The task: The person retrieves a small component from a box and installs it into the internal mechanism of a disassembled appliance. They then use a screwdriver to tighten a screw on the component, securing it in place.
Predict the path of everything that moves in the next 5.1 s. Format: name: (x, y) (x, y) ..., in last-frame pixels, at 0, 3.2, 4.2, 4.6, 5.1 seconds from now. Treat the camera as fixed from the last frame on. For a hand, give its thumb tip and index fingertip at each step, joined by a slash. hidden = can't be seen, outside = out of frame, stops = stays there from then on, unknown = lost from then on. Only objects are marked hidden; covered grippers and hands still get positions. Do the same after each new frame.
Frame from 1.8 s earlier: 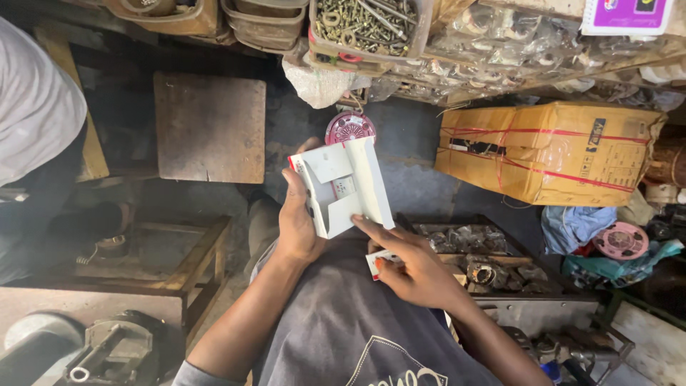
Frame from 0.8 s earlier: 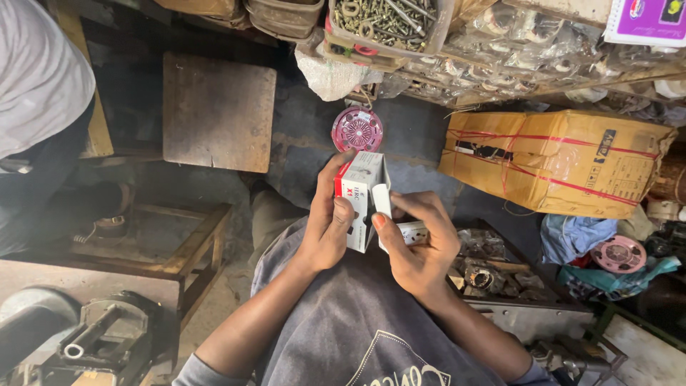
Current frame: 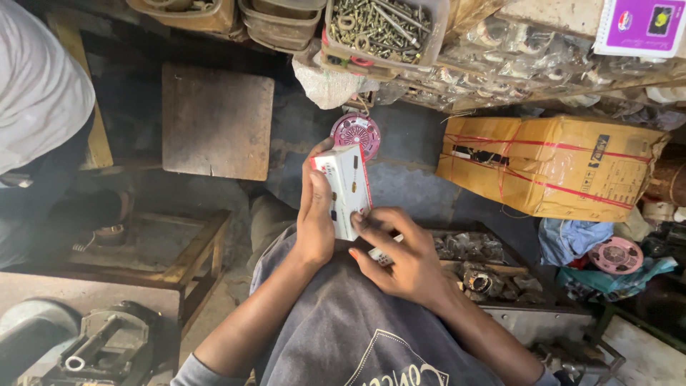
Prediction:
white and red cardboard parts box: (343, 191) outside hidden hidden hidden
tiny white and red component carton: (381, 255) hidden outside outside outside
right hand: (352, 254)/(351, 220) outside outside outside outside

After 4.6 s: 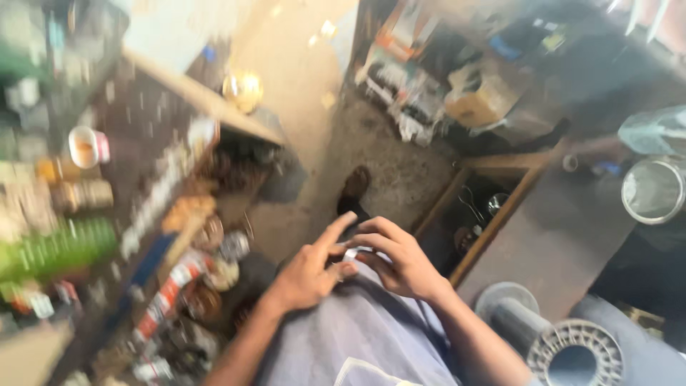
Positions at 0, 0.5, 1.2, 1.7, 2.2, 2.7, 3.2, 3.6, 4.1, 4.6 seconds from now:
tiny white and red component carton: (350, 255) (345, 56) (368, 29) (374, 7) (379, 19) (409, 36) (412, 5) stops
small carbon brush with spring: hidden hidden hidden hidden hidden (438, 30) (435, 24) (371, 4) outside outside
left hand: (359, 268)/(349, 214) (335, 54)/(355, 16) (360, 13)/outside (363, 17)/outside (368, 23)/(394, 6) (400, 32)/(425, 11) (405, 23)/(428, 1) (356, 1)/(361, 1) outside outside
right hand: (363, 258)/(357, 242) (353, 63)/(353, 62) (376, 43)/(372, 41) (380, 12)/outside (383, 20)/(396, 6) (441, 46)/(446, 47) (437, 46)/(435, 48) (391, 6)/(387, 8) outside outside

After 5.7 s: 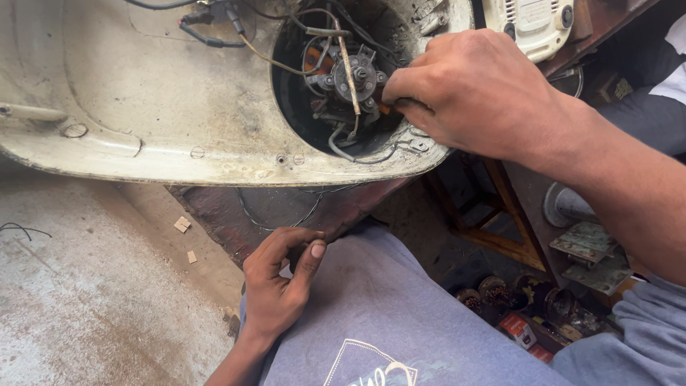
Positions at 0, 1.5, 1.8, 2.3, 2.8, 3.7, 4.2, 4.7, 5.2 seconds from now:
right hand: (401, 105)/(395, 92) (406, 77)/(383, 49) (398, 76)/(376, 50) (362, 75)/(341, 43) (372, 69)/(322, 11) (376, 66)/(323, 17) (381, 83)/(319, 14) (365, 89)/(307, 5) (370, 91)/(321, 12)

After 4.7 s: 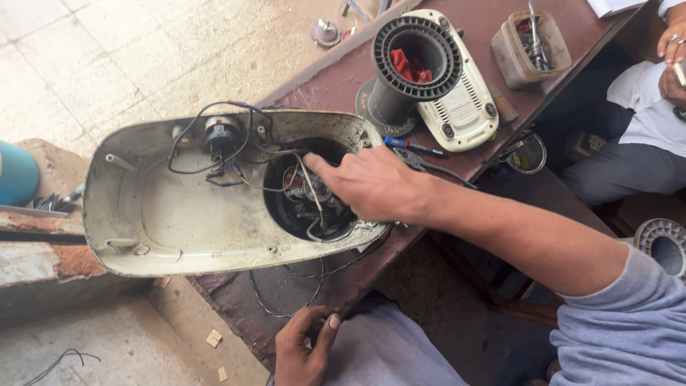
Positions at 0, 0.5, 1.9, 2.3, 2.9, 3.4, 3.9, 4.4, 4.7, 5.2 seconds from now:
right hand: (357, 190)/(311, 148) (361, 191)/(321, 149) (288, 199)/(290, 161) (297, 195)/(304, 153) (336, 209)/(327, 154) (328, 200)/(325, 149) (333, 200)/(323, 144) (340, 206)/(324, 148) (335, 201)/(323, 147) (331, 197)/(313, 145)

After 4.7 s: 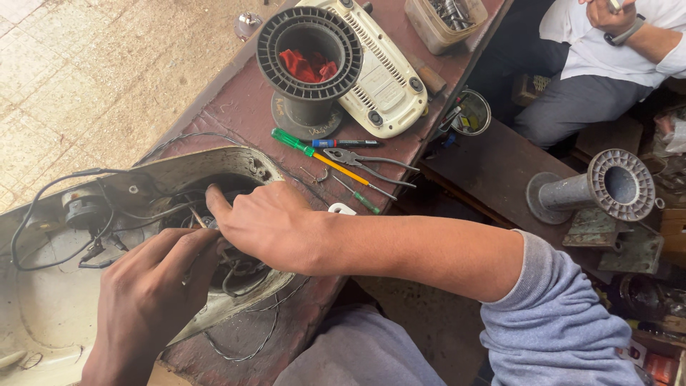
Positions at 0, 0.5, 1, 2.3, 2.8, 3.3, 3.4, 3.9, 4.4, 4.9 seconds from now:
left hand: (217, 250)/(210, 236) (214, 253)/(212, 239) (210, 246)/(209, 233) (269, 226)/(260, 225) (274, 228)/(273, 222) (280, 233)/(277, 227) (280, 232)/(278, 227) (282, 230)/(278, 225) (285, 233)/(278, 229) (279, 235)/(276, 226)
right hand: (254, 231)/(219, 182) (250, 228)/(211, 182) (233, 218)/(228, 200) (297, 204)/(256, 183) (377, 186)/(371, 164) (390, 281)/(388, 274) (400, 277)/(397, 271) (414, 285)/(412, 279) stops

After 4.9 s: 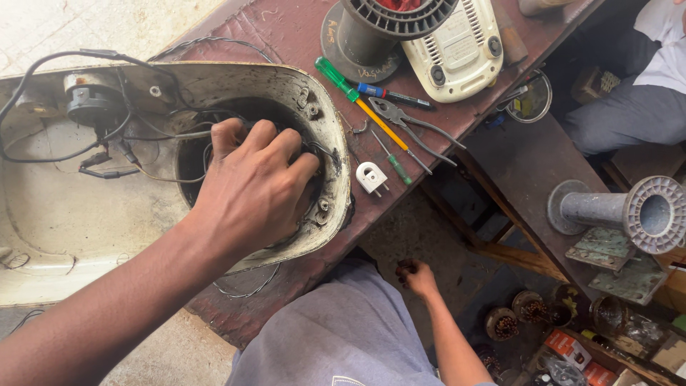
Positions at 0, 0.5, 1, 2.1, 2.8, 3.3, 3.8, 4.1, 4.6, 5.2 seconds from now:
left hand: (303, 190)/(302, 179) (298, 192)/(299, 180) (307, 186)/(304, 173) (299, 191)/(292, 178) (302, 195)/(292, 183) (299, 190)/(288, 181) (300, 194)/(294, 180) (299, 198)/(289, 188) (295, 198)/(286, 188) (287, 197)/(282, 181)
right hand: (396, 267)/(395, 261) (396, 268)/(394, 262) (392, 269)/(390, 263) (375, 278)/(378, 276) (375, 262)/(374, 260) (379, 277)/(378, 274) (380, 272)/(378, 270) (378, 264)/(375, 260) (372, 249)/(371, 244) (373, 260)/(372, 253)

